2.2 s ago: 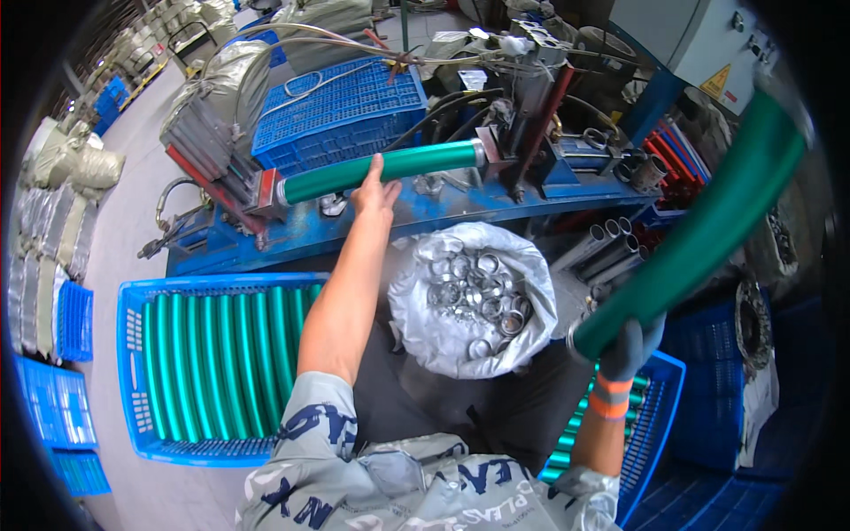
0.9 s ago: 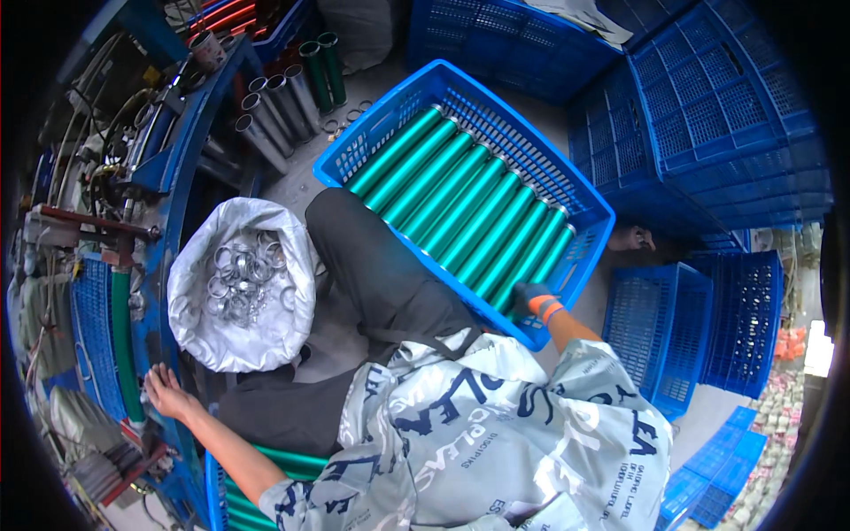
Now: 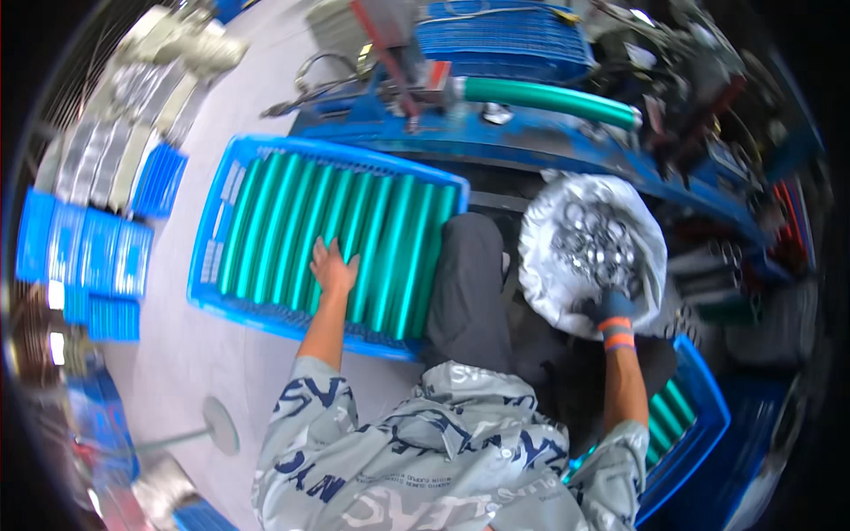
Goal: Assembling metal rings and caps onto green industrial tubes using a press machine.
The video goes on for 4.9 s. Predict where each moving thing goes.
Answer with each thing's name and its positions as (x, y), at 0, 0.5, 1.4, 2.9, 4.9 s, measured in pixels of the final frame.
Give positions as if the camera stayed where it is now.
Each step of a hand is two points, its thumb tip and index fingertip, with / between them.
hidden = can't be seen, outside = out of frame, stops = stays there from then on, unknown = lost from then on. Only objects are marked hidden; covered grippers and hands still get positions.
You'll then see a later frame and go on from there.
green metal tube: (550, 98) (550, 98) (550, 98) (550, 98) (811, 220)
green metal tube: hidden hidden (380, 196) (485, 245) (545, 93)
silver threaded ring: hidden hidden (623, 291) (338, 123) (427, 89)
silver threaded ring: hidden hidden hidden (593, 292) (644, 121)
left hand: (351, 253)/(326, 236) (294, 223)/(255, 214) (375, 236)/(353, 205) (450, 254)/(448, 219) (533, 93)/(527, 100)
right hand: (585, 304)/(602, 287) (607, 312)/(621, 304) (638, 302)/(616, 282) (610, 302)/(587, 290) (734, 278)/(757, 241)

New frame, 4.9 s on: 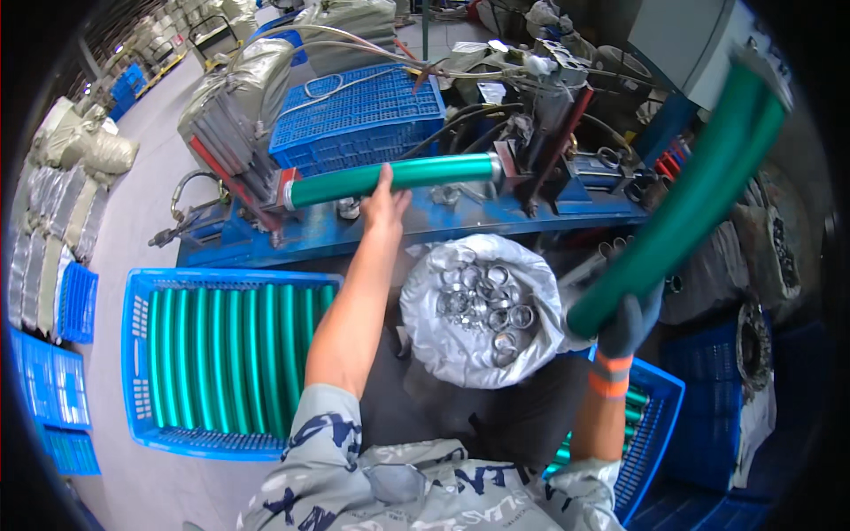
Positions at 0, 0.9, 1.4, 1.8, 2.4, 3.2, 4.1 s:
green metal tube: (691, 206) (647, 451) (607, 372) (606, 374) (625, 380) stops
silver threaded ring: (287, 194) (298, 181) (302, 184) (305, 187) (310, 192) stops
silver threaded ring: (495, 167) (466, 162) (472, 164) (478, 167) (487, 171) stops
left hand: (386, 170)/(385, 176) (360, 151)/(366, 172) (323, 225)/(322, 217) (248, 283)/(244, 279) (394, 292)/(366, 264) (426, 287)/(415, 278) (294, 352)/(270, 340)
right hand: (618, 292)/(636, 243) (619, 450)/(622, 450) (581, 351)/(570, 359) (578, 354)/(569, 364) (528, 297)/(562, 276) (548, 307)/(566, 288) (511, 289)/(528, 289)

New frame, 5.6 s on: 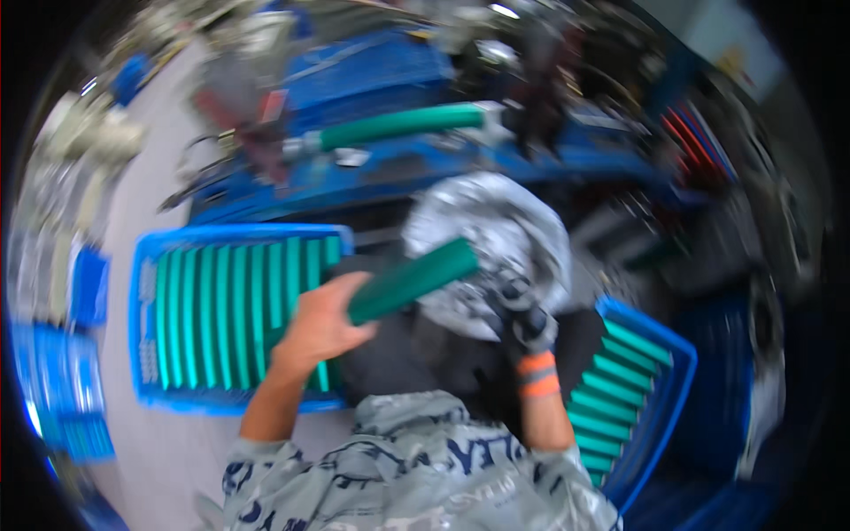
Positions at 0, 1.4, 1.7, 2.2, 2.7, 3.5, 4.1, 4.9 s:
green metal tube: (379, 297) (361, 309) (362, 307) (373, 307) (391, 305) (361, 311) (363, 311) (374, 312)
silver threaded ring: (534, 328) (541, 337) (549, 324) (672, 296) (583, 306) (508, 312) (510, 303) hidden
left hand: (372, 318)/(370, 278) (349, 338)/(350, 298) (348, 338)/(346, 297) (360, 336)/(357, 293) (373, 339)/(373, 295) (351, 344)/(347, 302) (347, 342)/(340, 297) (363, 347)/(358, 306)
right hand: (533, 303)/(506, 281) (547, 305)/(503, 278) (552, 292)/(527, 271) (668, 292)/(661, 289) (611, 307)/(587, 297) (548, 321)/(511, 285) (545, 308)/(503, 280) (528, 272)/(535, 251)

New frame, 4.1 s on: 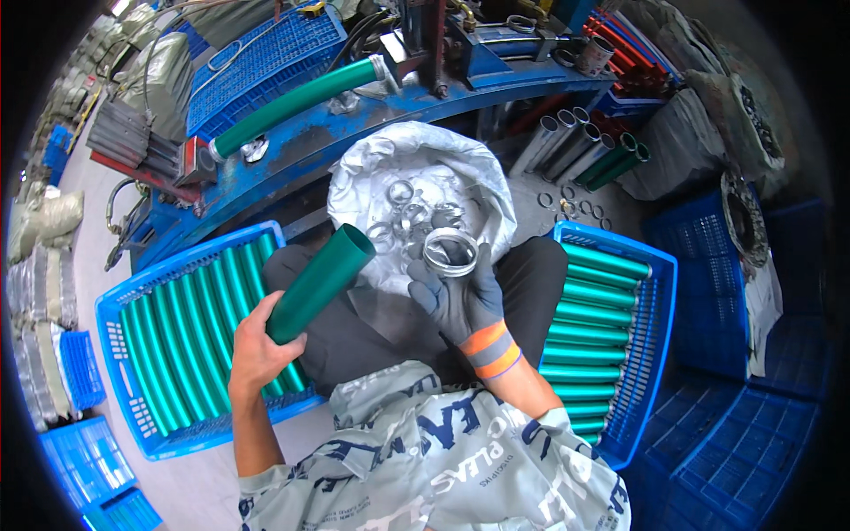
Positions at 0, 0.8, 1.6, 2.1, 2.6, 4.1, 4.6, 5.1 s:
green metal tube: (305, 300) (319, 297) (335, 300) (321, 297) (322, 299) (326, 319) (227, 301) (230, 297)
green metal tube: hidden hidden hidden hidden hidden hidden (582, 332) (566, 351)
silver threaded ring: (450, 251) hidden hidden hidden (498, 251) stops
silver threaded ring: hidden hidden hidden (447, 233) (443, 246) (412, 262) (163, 198) (154, 182)
left hand: (299, 336)/(279, 293) (318, 336)/(301, 296) (338, 332)/(316, 300) (327, 334)/(306, 300) (330, 336)/(308, 300) (311, 339)/(307, 299) (265, 324)/(244, 289) (261, 314)/(238, 262)
right hand: (489, 248)/(435, 229) (472, 213)/(476, 189) (411, 202)/(410, 180) (477, 236)/(439, 222) (485, 247)/(442, 227) (418, 281)/(409, 242) (612, 315)/(614, 309) (573, 344)/(581, 344)

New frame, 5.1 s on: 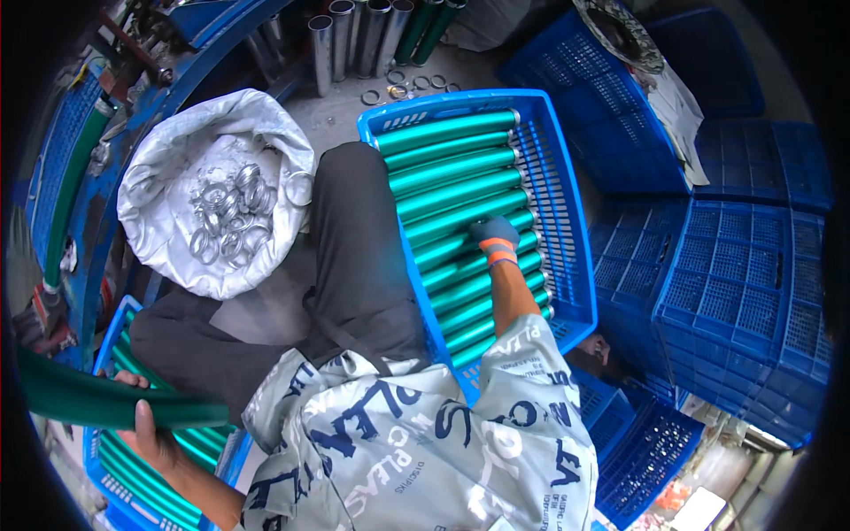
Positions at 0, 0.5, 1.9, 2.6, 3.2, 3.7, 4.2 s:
green metal tube: (120, 405) (121, 398) (126, 376) (137, 394) (162, 382) (161, 373) (131, 389)
silver threaded ring: (300, 189) (300, 189) hidden (249, 233) (208, 266) (204, 259) (191, 285)
silver threaded ring: hidden hidden (53, 350) (81, 416) (117, 426) (121, 428) (127, 457)
left hand: (142, 403)/(109, 369) (150, 395)/(112, 362) (184, 361)/(149, 331) (155, 378)/(146, 355) (141, 407)/(147, 377) (143, 399)/(146, 372) (146, 399)/(145, 374)
right hand: (474, 227)/(484, 222) (478, 222)/(483, 223) (321, 183)/(323, 165) (292, 182)/(239, 212) (254, 204)/(194, 235) (258, 241)/(228, 229) (243, 301)/(222, 226)

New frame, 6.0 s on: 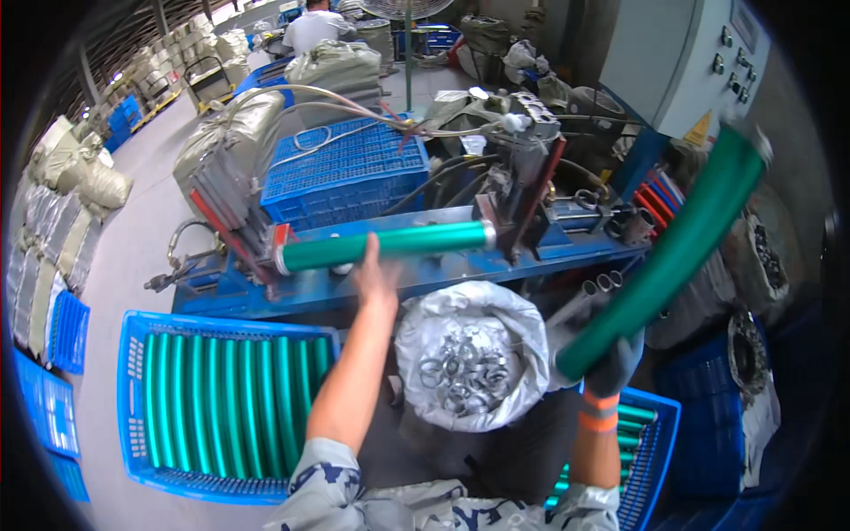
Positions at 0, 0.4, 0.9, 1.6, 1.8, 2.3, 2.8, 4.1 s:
green metal tube: (677, 259) (662, 350) (453, 396) (435, 397) (427, 405) (460, 394) (606, 434) hidden
silver threaded ring: (563, 372) (560, 446) (484, 495) hidden hidden hidden hidden hidden
silver threaded ring: (748, 138) (723, 251) (419, 293) (404, 338) (390, 345) (413, 314) hidden hidden
silver threaded ring: (489, 235) (467, 226) stops
silver threaded ring: (280, 258) (292, 248) (303, 247) stops
left hand: (370, 239)/(368, 240) (367, 224)/(370, 235) (427, 339)/(452, 330) (451, 386)/(440, 362) (432, 382)/(412, 339) (343, 316)/(347, 299) (348, 330)/(337, 311) (186, 393)/(161, 397)
right hand: (619, 343)/(617, 291) (613, 428)/(606, 394) (476, 454)/(456, 431) (454, 449)/(472, 421) (449, 459)/(460, 434) (489, 460)/(514, 427) (585, 417)/(573, 429) (509, 375)/(521, 353)

